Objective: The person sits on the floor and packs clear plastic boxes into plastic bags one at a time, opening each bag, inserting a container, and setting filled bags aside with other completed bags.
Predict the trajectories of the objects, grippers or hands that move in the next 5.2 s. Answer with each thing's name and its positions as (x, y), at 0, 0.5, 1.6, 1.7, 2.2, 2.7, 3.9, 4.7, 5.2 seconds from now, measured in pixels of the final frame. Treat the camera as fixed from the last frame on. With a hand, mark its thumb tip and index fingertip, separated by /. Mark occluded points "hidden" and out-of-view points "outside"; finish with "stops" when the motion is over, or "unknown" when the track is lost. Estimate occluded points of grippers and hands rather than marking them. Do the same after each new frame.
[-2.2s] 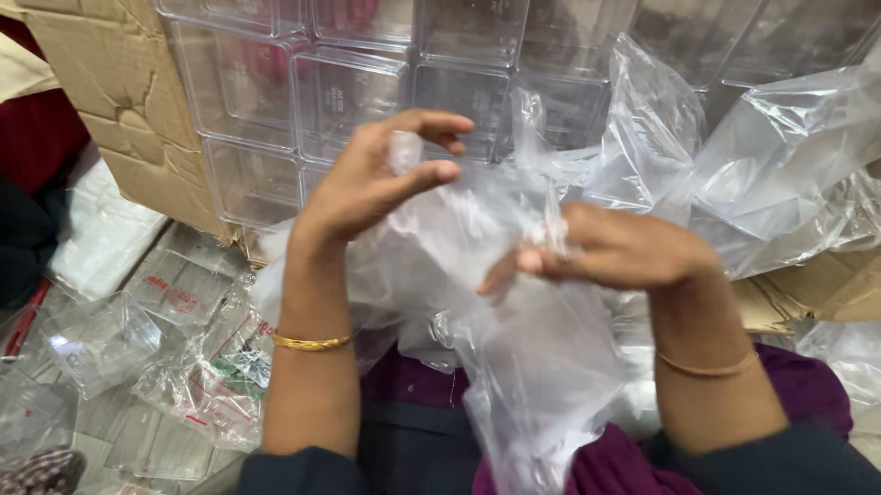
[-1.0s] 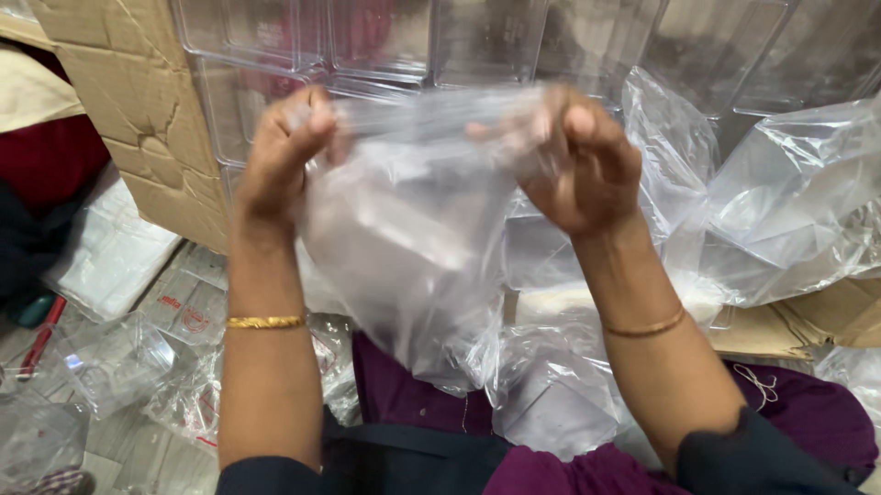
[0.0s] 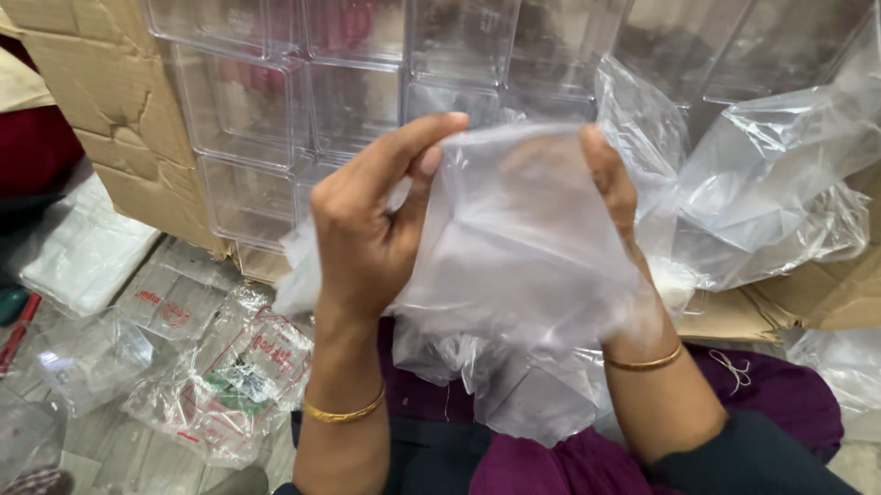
bunch of empty plastic bags: (324, 268) (387, 283) (391, 237) (383, 227) (322, 217) (246, 154) (217, 221) (389, 305) (362, 346)
clear plastic box: (509, 213) (592, 359) (537, 365) stops
clear plastic box: (220, 21) (220, 21) (220, 21) (220, 21) (220, 21) outside (347, 304) (614, 369) (611, 412)
clear plastic bag: (516, 241) (562, 337) (536, 361) (536, 361) (536, 361) (536, 361) (536, 361) hidden hidden
clear plastic bag: hidden hidden (410, 202) (399, 192) (327, 165) (255, 86) (345, 263) (593, 356) (596, 397)
left hand: (449, 157)/(456, 134) (491, 173)/(498, 147) (366, 127)/(365, 142) (349, 116)/(354, 137) (198, 69)/(227, 111) outside (317, 35)/(321, 66) (398, 213)/(415, 210) (453, 313)/(473, 287)
right hand: (559, 170)/(494, 160) (585, 264)/(548, 277) (428, 120)/(413, 111) (413, 108)/(397, 97) (373, 62)/(370, 101) outside (396, 136)/(341, 191) (619, 317)/(597, 308) (557, 359)/(534, 341)

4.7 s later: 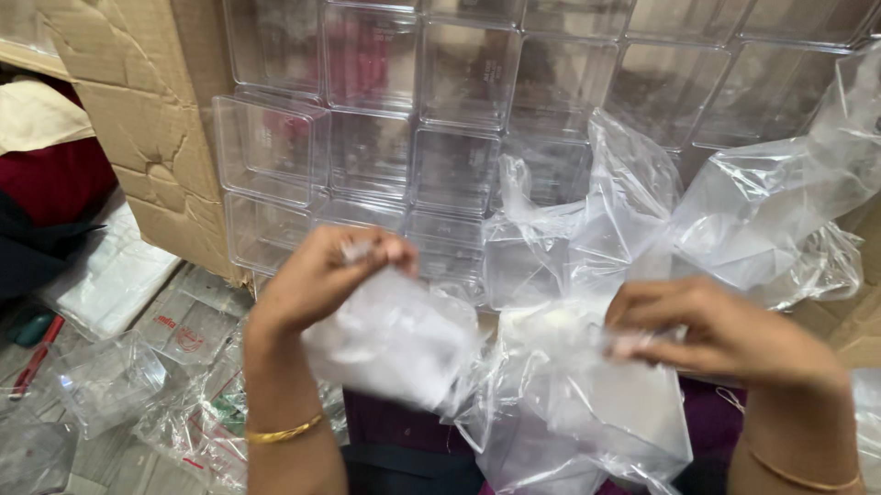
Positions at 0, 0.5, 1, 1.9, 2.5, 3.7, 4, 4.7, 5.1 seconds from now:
bunch of empty plastic bags: (392, 337) (367, 376) (415, 328) (461, 262) (547, 233) (618, 308) (649, 288) (651, 302) (679, 351)
bagged clear plastic box: hidden hidden (669, 363) (665, 401) (712, 391) outside outside outside outside
bagged clear plastic box: (619, 220) (619, 220) (621, 201) hidden hidden hidden hidden hidden hidden
bagged clear plastic box: (757, 206) (757, 206) (757, 206) (757, 206) (792, 234) outside outside hidden hidden
clear plastic box: (613, 406) (609, 448) (579, 377) (571, 387) (612, 418) outside outside outside outside
clear plastic bag: (592, 392) (598, 434) (589, 351) (588, 361) (641, 380) outside outside hidden hidden
left hand: (403, 249)/(420, 246) (455, 345)/(476, 319) (509, 241)/(518, 201) (683, 265)/(701, 240) (743, 224)/(779, 216) (726, 278)/(767, 256) (711, 286)/(750, 267) (715, 292)/(750, 272) (767, 295)/(786, 273)
right hand: (617, 353)/(596, 343) (558, 394)/(536, 375) (647, 250)/(641, 236) (659, 270)/(652, 247) (746, 300)/(782, 273) outside outside outside outside

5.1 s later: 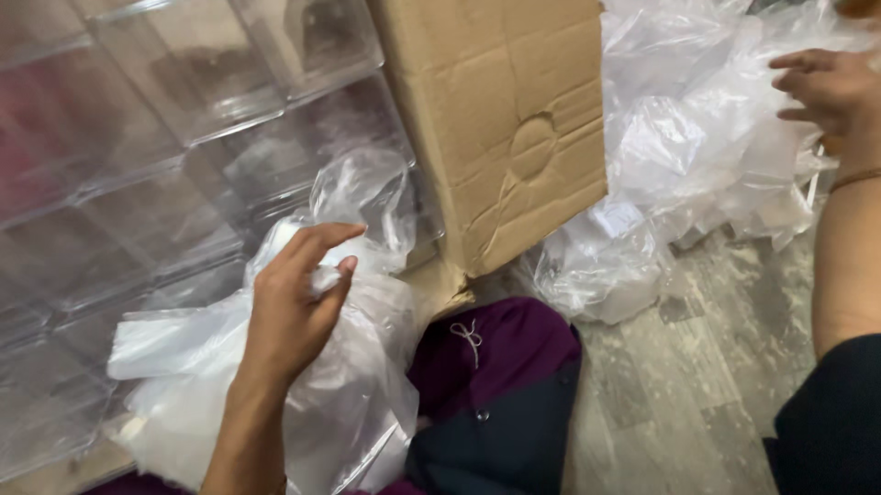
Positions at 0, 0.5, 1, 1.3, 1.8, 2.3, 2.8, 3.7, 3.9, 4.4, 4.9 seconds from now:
bunch of empty plastic bags: (262, 385) (225, 468) outside outside outside (230, 460) (242, 468) outside (258, 458) (261, 435) (273, 430)
stack of folded plastic bags: hidden (302, 421) (302, 421) (302, 421) (302, 421) (302, 421) (302, 421) (365, 399) hidden hidden hidden
bagged clear plastic box: (351, 220) (351, 220) (420, 340) (386, 423) (376, 461) (689, 367) (675, 323) stops
left hand: (356, 258)/(361, 226) (241, 387)/(253, 346) (173, 436)/(171, 396) (144, 448)/(139, 407) (149, 459)/(140, 417) (248, 323)/(266, 304) (232, 337)/(246, 323) (296, 379)/(298, 356) (228, 338)/(240, 326) (224, 317)/(254, 311) (277, 338)/(280, 324)
right hand: (772, 83)/(766, 63) (579, 185)/(563, 167) (467, 252)/(463, 244) (397, 326)/(401, 317) (374, 360)/(371, 352) (787, 266)/(773, 276) (698, 236)/(689, 211) (324, 419)/(316, 400) (353, 400)/(340, 380) (307, 347)/(307, 304) (353, 313)/(348, 304)

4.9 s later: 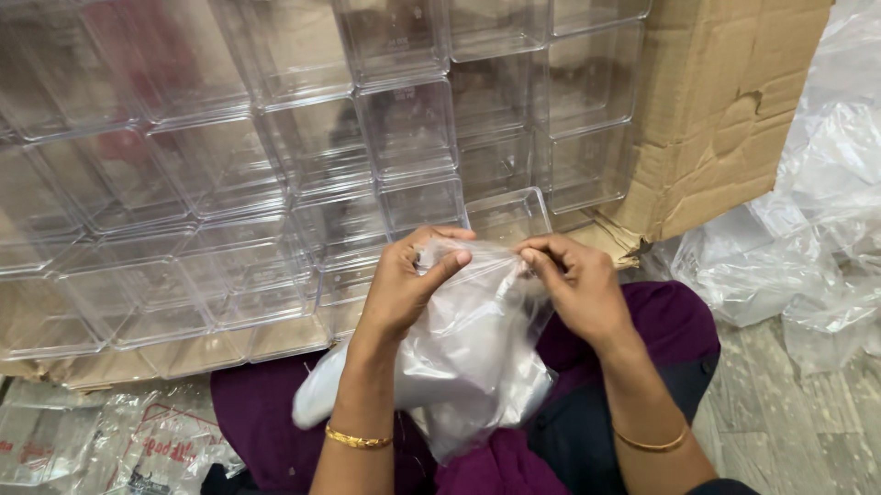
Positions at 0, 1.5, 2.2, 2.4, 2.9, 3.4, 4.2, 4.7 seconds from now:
bunch of empty plastic bags: (440, 344) (446, 374) (436, 351) (500, 365) (479, 352) (489, 339) (483, 359) (365, 342)
clear plastic box: (508, 220) (577, 292) (587, 462) (704, 334) outside outside outside hidden
clear plastic bag: (475, 302) (566, 317) (566, 429) (695, 323) (832, 181) hidden hidden hidden
clear plastic bag: hidden hidden hidden hidden hidden (525, 298) (497, 331) (412, 290)
left hand: (467, 259)/(464, 249) (522, 250)/(530, 256) (600, 235)/(564, 263) (576, 257)/(562, 247) (532, 241)/(541, 235) (539, 225)/(547, 225) (432, 257)/(426, 276) (383, 208)/(389, 177)
right hand: (528, 253)/(519, 246) (621, 262)/(605, 257) (715, 346)/(571, 332) (809, 289)/(714, 243) (848, 194)/(852, 199) (570, 244)/(562, 228) (604, 259)/(588, 260) (488, 199)/(462, 166)

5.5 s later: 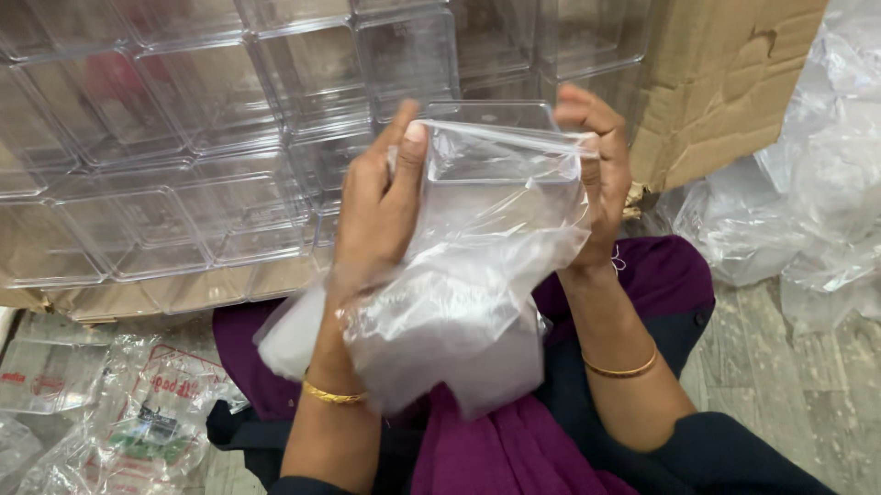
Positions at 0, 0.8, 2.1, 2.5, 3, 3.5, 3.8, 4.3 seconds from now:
bunch of empty plastic bags: (385, 337) (457, 309) (427, 317) (378, 326) (366, 331) (307, 342) (280, 339) (315, 366)
clear plastic box: (496, 165) (706, 207) (758, 291) (758, 291) hidden hidden hidden hidden
clear plastic box: (241, 213) (241, 213) (241, 213) (241, 213) (241, 213) (241, 213) (256, 191) (333, 240)
clear plastic bag: (468, 254) (706, 200) hidden hidden hidden hidden hidden hidden
clear plastic bag: hidden hidden hidden (327, 309) (305, 313) (222, 325) (224, 305) (280, 326)
left hand: (424, 130)/(415, 108) (474, 169)/(478, 172) (407, 209)/(420, 197) (335, 215)/(336, 212) (312, 222)/(331, 208) (220, 216)/(228, 233) (188, 195)/(175, 163) (248, 197)/(279, 203)
right hand: (591, 146)/(562, 119) (818, 257)/(762, 210) (447, 216)/(442, 205) (398, 205)/(394, 200) (373, 228)/(366, 217) (403, 179)/(393, 208) (319, 147)/(285, 131) (366, 155)/(340, 156)

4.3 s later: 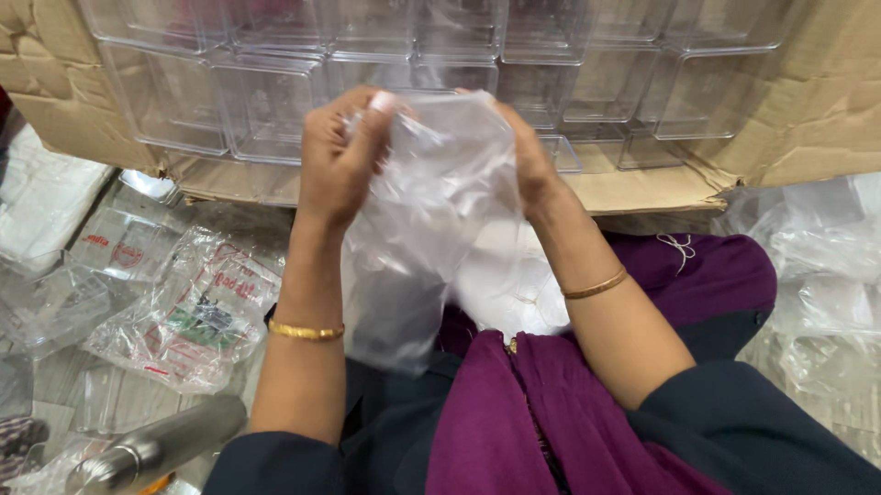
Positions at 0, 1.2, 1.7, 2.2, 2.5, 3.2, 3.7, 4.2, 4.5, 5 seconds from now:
bunch of empty plastic bags: (399, 275) (416, 279) (451, 277) (418, 278) (426, 285) (456, 290) (466, 298) (464, 302) (441, 301) (430, 290)
clear plastic box: (447, 158) (863, 271) (850, 277) stops
clear plastic box: (553, 158) (553, 158) (553, 158) (553, 158) (553, 158) (553, 158) (553, 158) (553, 158) (553, 158) (588, 203)
clear plastic bag: (440, 193) (863, 263) (864, 278) hidden hidden hidden hidden hidden hidden hidden
clear plastic bag: hidden hidden hidden (447, 237) (461, 245) (506, 258) (523, 277) (527, 284) (527, 272) (545, 259)
left hand: (384, 98)/(402, 114) (479, 132)/(490, 134) (480, 137)/(510, 140) (444, 156)/(430, 173) (416, 173)/(424, 199) (507, 175)/(515, 172) (510, 191)/(524, 206) (488, 201)/(505, 218) (488, 238)/(480, 228) (518, 201)/(515, 185)
right hand: (482, 92)/(452, 92) (870, 298)/(862, 299) (524, 192)/(521, 154) (484, 175)/(472, 171) (519, 196)/(513, 214) (561, 208)/(556, 217) (595, 217)/(576, 227) (639, 234)/(615, 262) (597, 226)/(594, 216) (632, 206)/(634, 176)

